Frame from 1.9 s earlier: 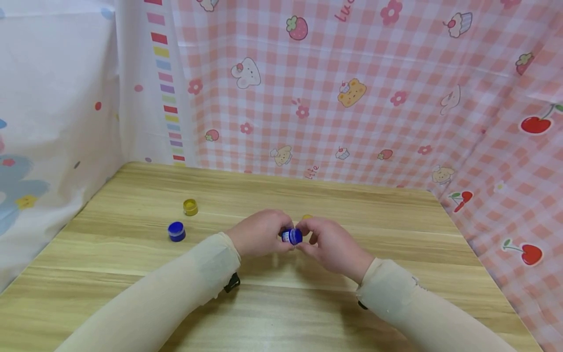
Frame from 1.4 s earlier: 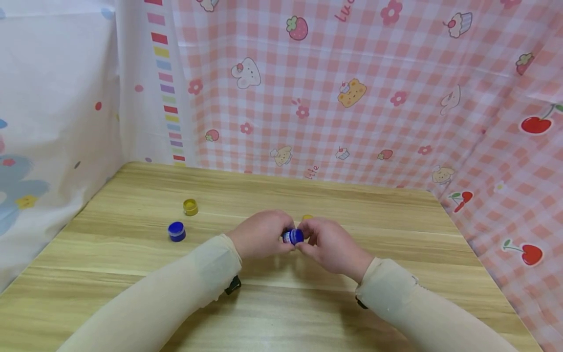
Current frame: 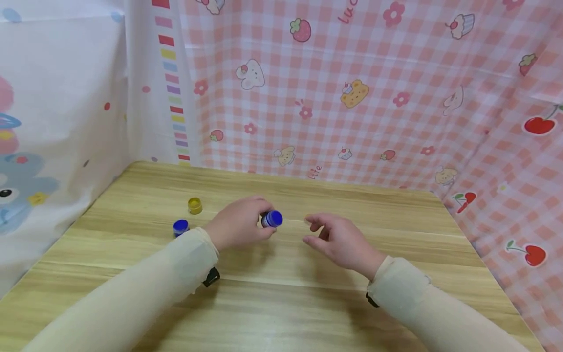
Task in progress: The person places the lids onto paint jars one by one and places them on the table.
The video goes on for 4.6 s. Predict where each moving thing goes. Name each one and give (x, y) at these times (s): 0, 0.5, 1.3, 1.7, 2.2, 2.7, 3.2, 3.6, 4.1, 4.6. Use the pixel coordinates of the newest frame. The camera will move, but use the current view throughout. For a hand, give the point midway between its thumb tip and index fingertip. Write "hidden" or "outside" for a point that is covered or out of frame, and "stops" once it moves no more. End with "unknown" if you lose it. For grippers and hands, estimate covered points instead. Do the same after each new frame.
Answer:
blue paint jar with lid: (272, 219) (233, 210) (184, 231) (177, 246) (164, 237) (154, 223) (156, 224) stops
left hand: (275, 222) (239, 216) (194, 236) (185, 247) (170, 241) (161, 225) (162, 226) (163, 226) (179, 196) (190, 182)
right hand: (302, 227) (318, 223) (328, 220) (337, 214) (338, 215) (342, 213) (351, 207) stops

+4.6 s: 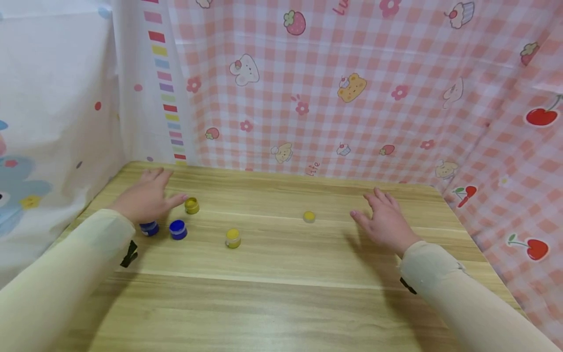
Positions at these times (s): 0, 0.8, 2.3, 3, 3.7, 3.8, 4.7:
left hand: (185, 182) (200, 192) (201, 209) (200, 209) (201, 209) stops

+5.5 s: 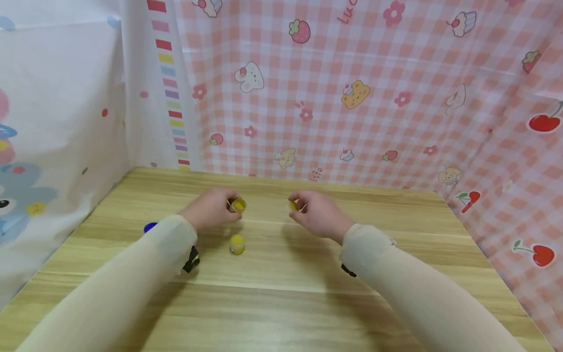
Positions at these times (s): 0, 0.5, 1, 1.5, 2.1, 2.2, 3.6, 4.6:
yellow paint jar: (237, 205) (255, 210) (265, 215) (270, 218) (273, 219) stops
yellow jar lid: (293, 205) (288, 208) (284, 209) (279, 215) (281, 218) stops
left hand: (241, 210) (259, 216) (267, 221) (273, 223) stops
right hand: (287, 206) (283, 208) (279, 211) (276, 217) stops

